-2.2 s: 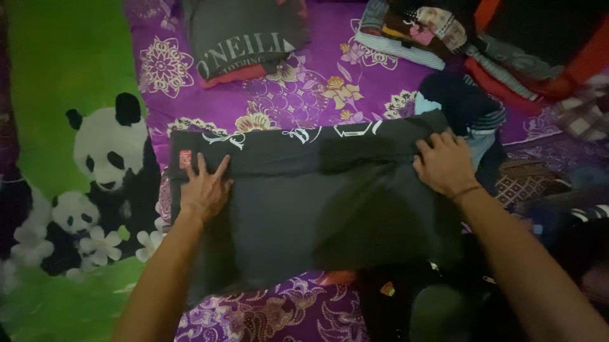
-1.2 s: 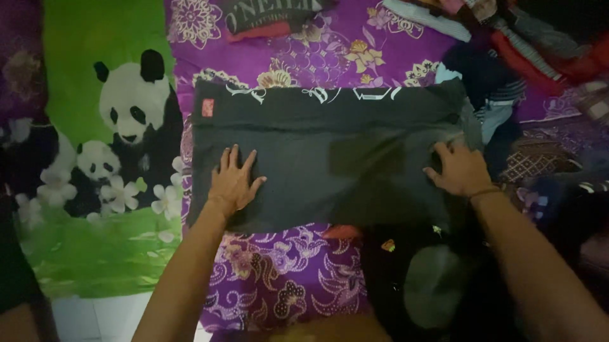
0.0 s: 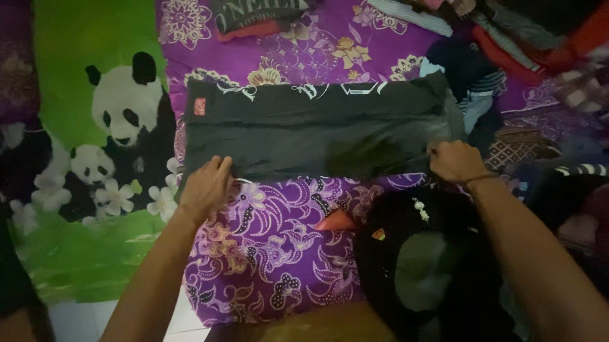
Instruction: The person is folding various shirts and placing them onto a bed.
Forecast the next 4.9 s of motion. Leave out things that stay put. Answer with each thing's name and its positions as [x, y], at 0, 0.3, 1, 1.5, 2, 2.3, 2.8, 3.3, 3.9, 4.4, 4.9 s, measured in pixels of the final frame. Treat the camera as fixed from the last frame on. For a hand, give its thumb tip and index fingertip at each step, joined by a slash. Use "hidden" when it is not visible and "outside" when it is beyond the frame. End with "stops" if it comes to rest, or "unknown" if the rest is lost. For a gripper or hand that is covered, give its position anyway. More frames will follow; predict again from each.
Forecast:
black T-shirt with white gothic lettering: [322, 133] [324, 127] [320, 125] [322, 127] [319, 125] [316, 119] [306, 119] [311, 124] [305, 119] [297, 116] [298, 116]
left hand: [236, 182]/[227, 162] [221, 163]/[220, 144] [203, 131]/[191, 126] [206, 148]/[180, 138] [205, 144]/[189, 149] [199, 137]/[180, 134] [208, 144]/[174, 144] [240, 156]/[218, 128] [218, 143]/[183, 137] [219, 147]/[185, 136] [203, 143]/[196, 133]
right hand: [435, 158]/[429, 151] [438, 143]/[438, 134] [438, 125]/[450, 100] [441, 122]/[470, 111] [430, 133]/[468, 136] [440, 139]/[466, 137] [429, 139]/[444, 108] [363, 119]/[381, 105] [221, 125]/[207, 106] [219, 103]/[191, 71] [180, 119]/[188, 118]

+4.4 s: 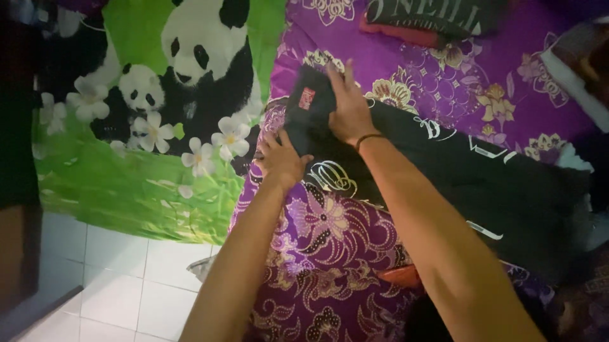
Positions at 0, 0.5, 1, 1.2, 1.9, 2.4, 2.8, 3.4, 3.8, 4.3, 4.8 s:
black T-shirt with white gothic lettering: [428, 176] [434, 181] [471, 205] [472, 202] [464, 203] [511, 226] [520, 229] [544, 225] [541, 227] [548, 235] [533, 223]
left hand: [312, 158]/[277, 128] [304, 155]/[298, 136] [378, 217]/[369, 176] [373, 204]/[358, 193] [357, 180]/[339, 178] [437, 209]/[427, 189] [464, 263]/[460, 234] [499, 247]/[476, 215] [482, 246]/[458, 220] [506, 257]/[504, 197] [482, 250]/[494, 187]
right hand: [339, 112]/[329, 63] [294, 120]/[300, 119] [387, 148]/[381, 135] [400, 148]/[397, 138] [375, 165]/[378, 148] [422, 152]/[424, 142] [512, 183]/[517, 158] [570, 200]/[595, 184] [600, 237]/outside [532, 229]/[557, 202] [509, 215]/[535, 183]

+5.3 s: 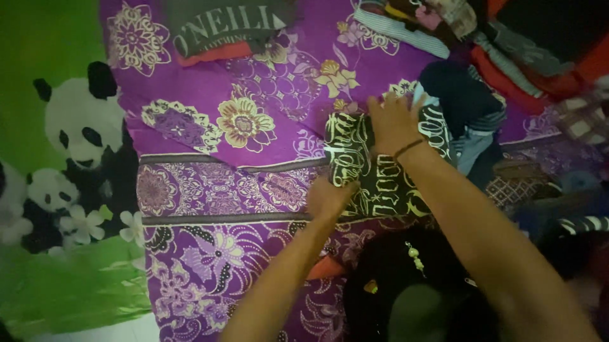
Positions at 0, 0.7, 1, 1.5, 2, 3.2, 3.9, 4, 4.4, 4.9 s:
black T-shirt with white gothic lettering: [385, 163] [331, 160] [204, 134] [222, 166] [231, 166] [229, 142] [234, 148] stops
left hand: [358, 186]/[340, 185] [305, 154]/[308, 109] [185, 134]/[199, 108] [218, 213]/[208, 209] [200, 172]/[186, 179] [178, 100]/[160, 100] [198, 146]/[192, 156] [198, 150]/[184, 151] [198, 161]/[186, 162] [192, 165]/[172, 165]
right hand: [369, 154]/[371, 102] [373, 131]/[410, 108] [250, 129]/[259, 101] [268, 208]/[295, 197] [272, 166]/[296, 155] [264, 76]/[283, 77] [269, 121]/[290, 130] [276, 118]/[292, 121] [275, 139]/[289, 147] [280, 150]/[300, 164]

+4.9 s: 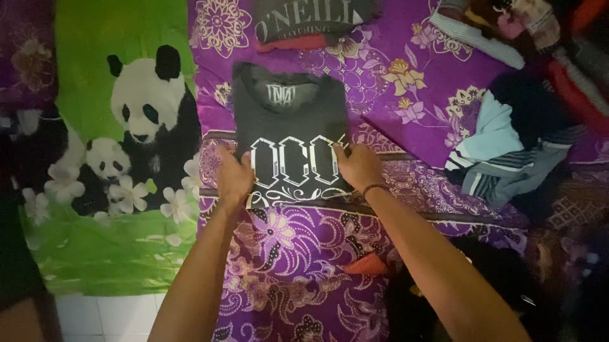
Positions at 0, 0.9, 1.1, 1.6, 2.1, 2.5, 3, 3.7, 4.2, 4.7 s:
black T-shirt with white gothic lettering: [292, 140] [291, 143] [285, 136] [288, 139] [285, 120] [274, 110] [274, 124] [274, 154] stops
navy, light blue and grey striped shirt: [512, 144] [512, 144] [512, 144] [512, 144] [512, 144] [512, 144] [512, 144] [497, 134] [518, 146] [531, 147]
left hand: [248, 154]/[227, 151] [256, 168]/[230, 171] [255, 167]/[253, 174] [250, 141]/[233, 144] [254, 117]/[231, 100] [242, 145]/[208, 126] [305, 149]/[279, 110] [466, 197]/[467, 180] [477, 195]/[489, 172] [511, 118]/[498, 95]
right hand: [334, 148]/[349, 164] [328, 157]/[342, 159] [323, 157]/[336, 161] [316, 128]/[334, 131] [322, 105]/[337, 85] [315, 138]/[348, 118] [410, 137]/[419, 123] [514, 168]/[541, 150] [589, 179]/outside outside

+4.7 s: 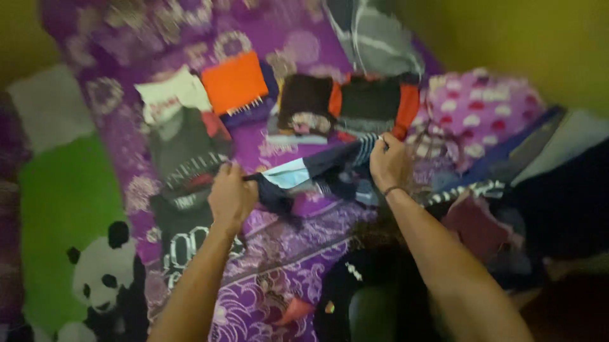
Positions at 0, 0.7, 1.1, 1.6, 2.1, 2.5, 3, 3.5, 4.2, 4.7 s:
navy, light blue and grey striped shirt: [314, 176] [106, 154] outside outside outside outside outside outside outside outside
left hand: [249, 178]/[242, 172] outside unknown
right hand: [381, 140]/[383, 143] [180, 95]/[195, 74] outside unknown

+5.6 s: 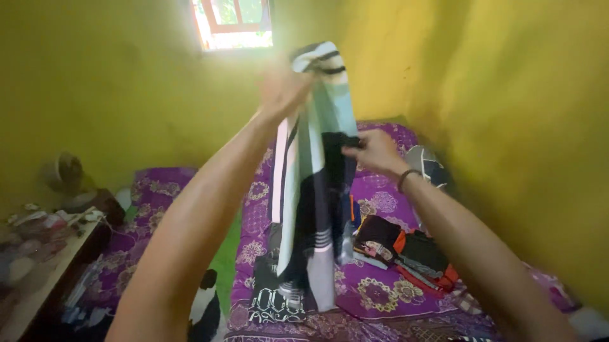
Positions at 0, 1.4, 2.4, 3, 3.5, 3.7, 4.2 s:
navy, light blue and grey striped shirt: [316, 181] [306, 188] [295, 190] [300, 197] [301, 208] [303, 213] [315, 246]
left hand: [320, 72]/[311, 55] [251, 136]/[250, 131] [205, 135]/[198, 132] [182, 145]/[180, 135] [182, 160]/[189, 148] [186, 173]/[192, 162] [209, 246]/[210, 235]
right hand: [345, 152]/[347, 144] [399, 129]/[393, 121] [421, 116]/[421, 120] [388, 142]/[408, 120] [410, 145]/[412, 141] [413, 148]/[416, 140] [433, 202]/[434, 211]

